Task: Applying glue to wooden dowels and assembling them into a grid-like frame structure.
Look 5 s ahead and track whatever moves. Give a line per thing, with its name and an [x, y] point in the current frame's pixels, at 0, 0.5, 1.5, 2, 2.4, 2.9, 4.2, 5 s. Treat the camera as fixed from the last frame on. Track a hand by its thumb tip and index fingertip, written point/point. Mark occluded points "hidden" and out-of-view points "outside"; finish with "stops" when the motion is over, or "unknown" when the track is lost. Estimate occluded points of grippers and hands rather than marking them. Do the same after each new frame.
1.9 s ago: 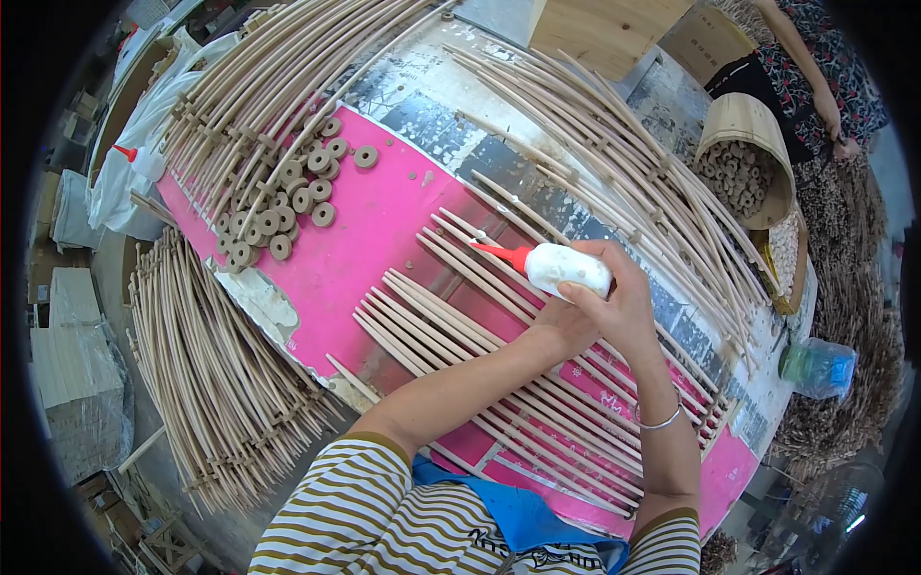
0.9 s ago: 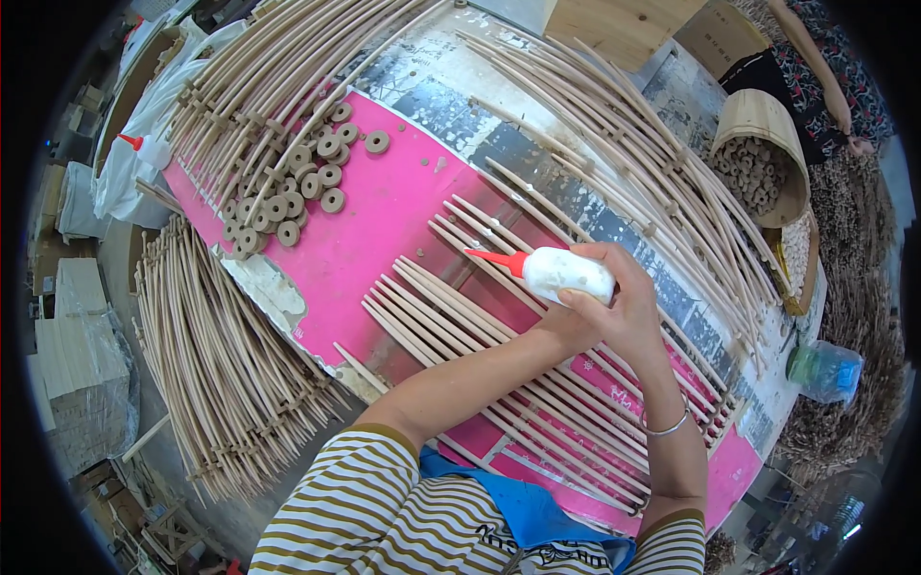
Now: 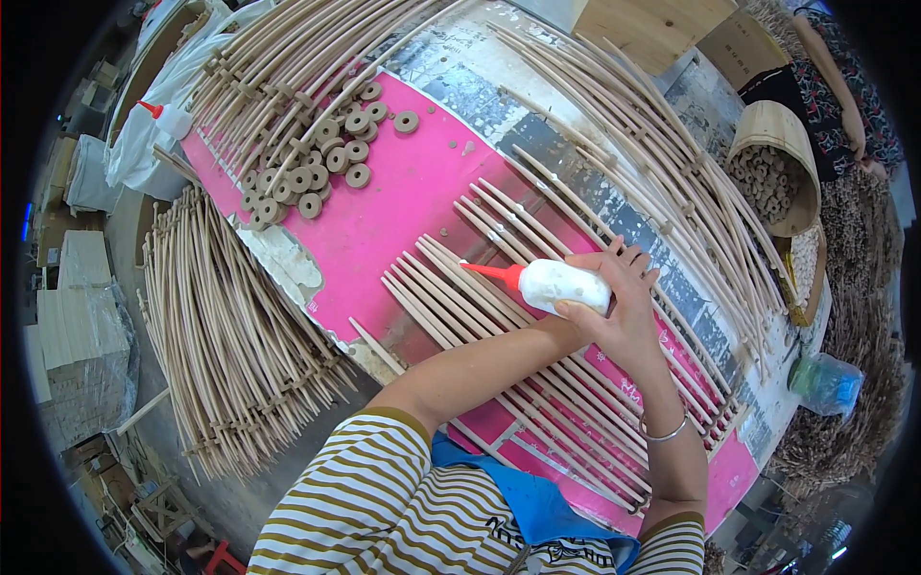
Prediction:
white glue bottle with red nozzle: [555, 286] [549, 289] [546, 307] [535, 305] [525, 305] [515, 310] [513, 318] [522, 365]
long tapered wooden dowel: [476, 440] [476, 440] [476, 440] [476, 440] [476, 440] [476, 440] [476, 440] [487, 457]
left hand: [644, 302]/[656, 272] [635, 311]/[646, 273] [645, 321]/[659, 276] unknown
right hand: [562, 308]/[576, 265] [558, 312]/[572, 269] [551, 331]/[566, 285] [543, 329]/[555, 286] [535, 329]/[546, 284] [527, 331]/[536, 286] [525, 339]/[532, 290] [533, 370]/[546, 323]

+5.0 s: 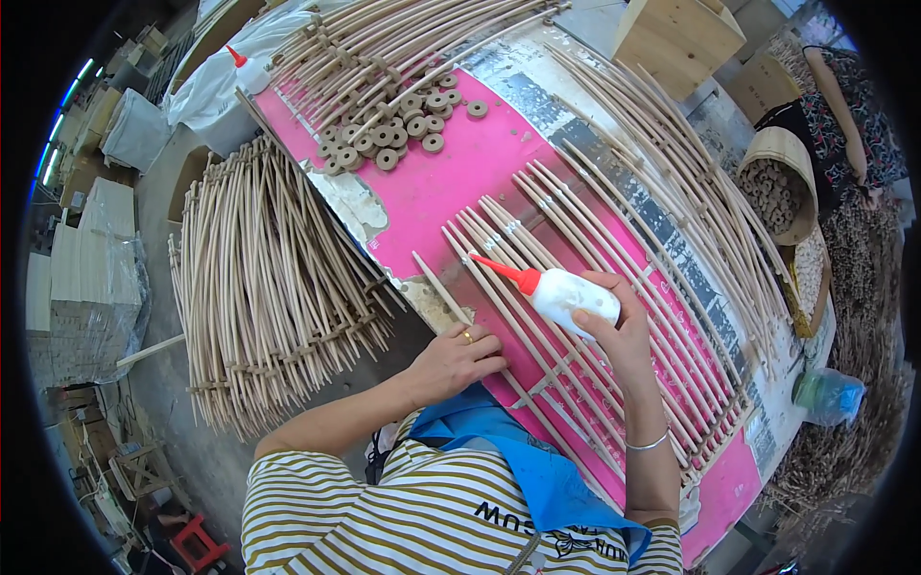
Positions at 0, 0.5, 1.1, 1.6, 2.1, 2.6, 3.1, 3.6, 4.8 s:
white glue bottle with red nozzle: [568, 298] [537, 292] [536, 295] [556, 290] [545, 294] [724, 395] [715, 465] [732, 470] [732, 470]
long tapered wooden dowel: [524, 395] [533, 386] [531, 385] [531, 383] [528, 387] [537, 400] [532, 394] [546, 391] [544, 409]
left hand: [484, 372]/[504, 361] [493, 357]/[511, 346] [494, 359]/[513, 348] [514, 353]/[531, 333] [513, 355]/[529, 334] [496, 337]/[512, 322] [494, 331]/[512, 320] [506, 318]/[523, 309] [494, 331]/[516, 320]
right hand: [572, 314]/[584, 278] [540, 309]/[553, 274] [539, 311]/[553, 277] [560, 305]/[573, 275] [550, 310]/[565, 280] [717, 407]/[732, 395] [711, 464]/[722, 470] [693, 475]/[698, 469] [623, 452]/[629, 447]

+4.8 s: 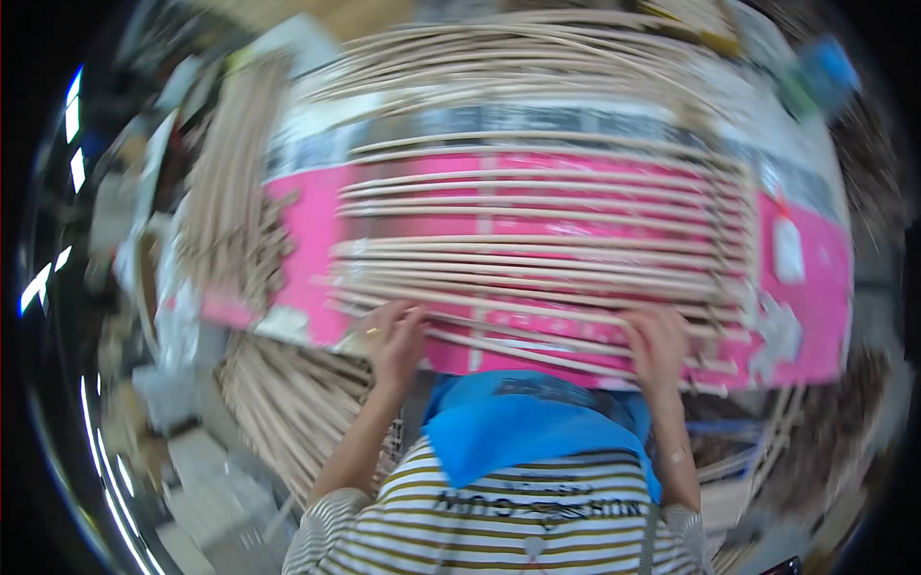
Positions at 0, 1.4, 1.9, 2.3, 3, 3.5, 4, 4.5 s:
long tapered wooden dowel: [511, 352] [474, 347] stops
long tapered wooden dowel: hidden [495, 196] [463, 200] [466, 195] [486, 196] [516, 163] stops
brown ring disc: hidden hidden [298, 205] [313, 199] [330, 209] [337, 171] [348, 168] [355, 168]
left hand: [418, 328]/[418, 308] [292, 206]/[285, 194] [289, 198]/[308, 190] [297, 199]/[319, 198] [313, 207]/[330, 205] [299, 197]/[301, 189] [342, 187]/[342, 158] [357, 185]/[356, 163]
right hand: [623, 328]/[624, 320] [651, 241]/[652, 234] [634, 234]/[635, 226] [637, 225]/[637, 213] [609, 206]/[614, 199] [601, 167]/[606, 161] [607, 168]/[610, 162] [611, 167]/[615, 163]

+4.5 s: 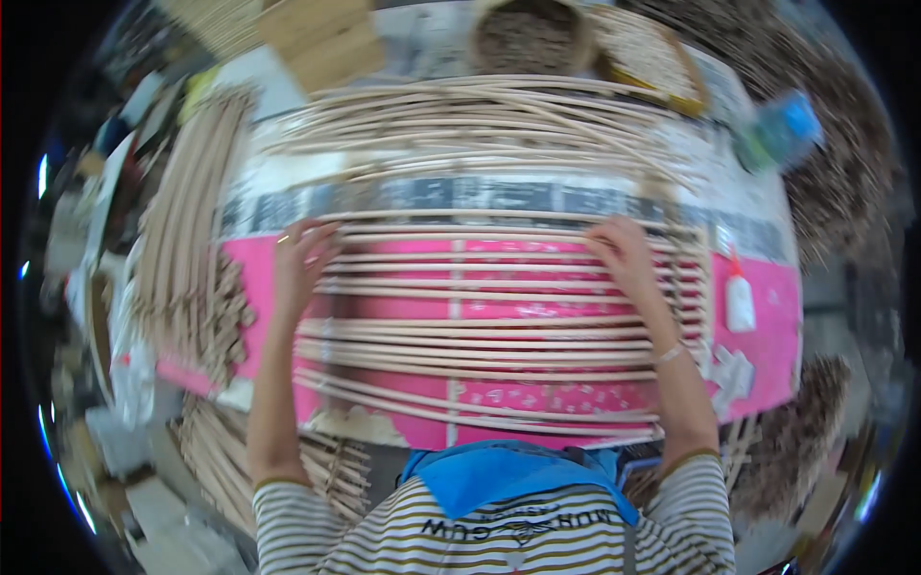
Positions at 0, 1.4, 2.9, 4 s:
long tapered wooden dowel: [497, 236] [423, 259] [256, 489] hidden
brown ring disc: [334, 237] [287, 299] hidden hidden
long tapered wooden dowel: [497, 256] [497, 256] [497, 256] [474, 248]
left hand: [332, 251]/[332, 227] [378, 293]/[376, 248] [265, 502]/[259, 497] [254, 329]/[250, 310]
right hand: [586, 244]/[590, 239] [573, 235]/[572, 228] [510, 275]/[501, 266] [544, 251]/[545, 245]

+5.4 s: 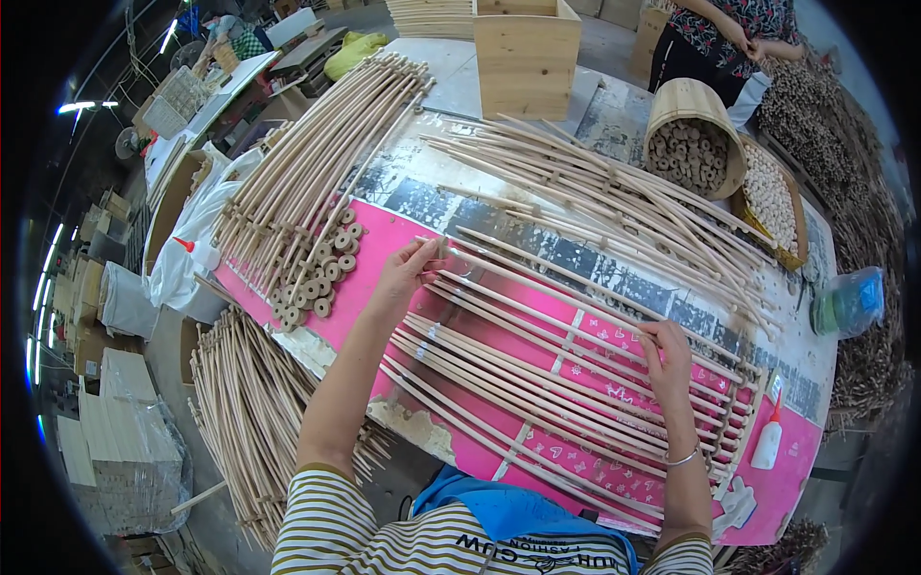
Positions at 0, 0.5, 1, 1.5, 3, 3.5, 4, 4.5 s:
brown ring disc: [440, 247] [443, 248] [412, 240] [412, 238] [434, 247] [421, 249] [454, 255] [465, 259]
left hand: [432, 241]/[441, 245] [436, 240]/[447, 249] [411, 233]/[420, 243] [394, 225]/[414, 234] [422, 236]/[438, 246] [408, 240]/[423, 240] [416, 252]/[419, 236] [464, 274]/[472, 245]
right hand: [645, 338]/[646, 331] [645, 336]/[648, 329] [655, 339]/[659, 333] [652, 339]/[656, 333] [634, 335]/[637, 329] [615, 337]/[621, 333] [620, 334]/[625, 331] [633, 342]/[641, 332]

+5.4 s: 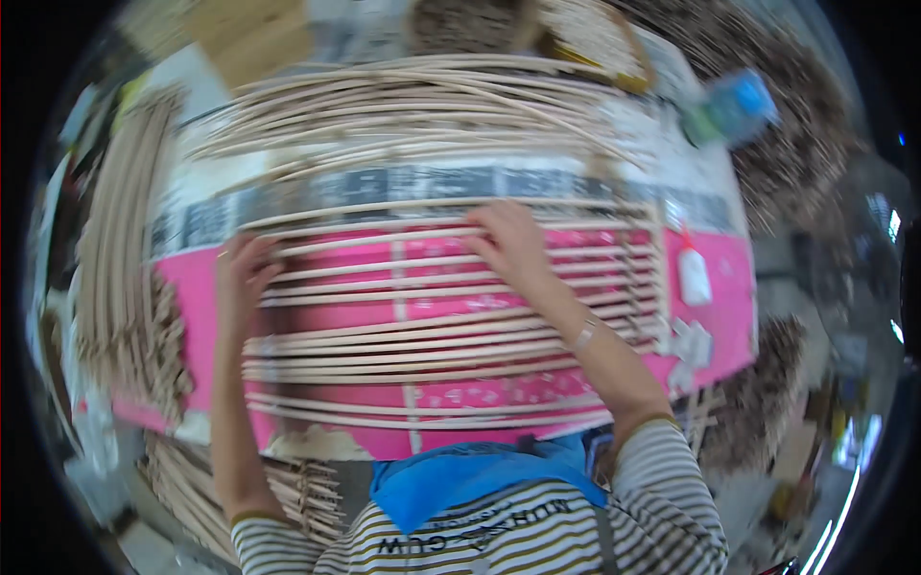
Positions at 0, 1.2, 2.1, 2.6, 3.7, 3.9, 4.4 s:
long tapered wooden dowel: [432, 234] [393, 230] [222, 547] hidden hidden hidden hidden
long tapered wooden dowel: [432, 262] [432, 262] [432, 262] [432, 262] [428, 249] [427, 246] [418, 244]
brown ring disc: hidden hidden hidden hidden [172, 290] [181, 291] [218, 265]
left hand: [280, 266]/[278, 238] [330, 268]/[323, 226] [232, 551]/[220, 546] [235, 537]/[230, 536] [189, 311]/[189, 302] [192, 315]/[192, 306] [212, 271]/[216, 254]
right hand: [472, 241]/[479, 223] [493, 236]/[495, 228] [355, 363]/[336, 356] [411, 326]/[398, 317] [505, 250]/[505, 243] [511, 252]/[508, 243] [508, 245]/[504, 236]

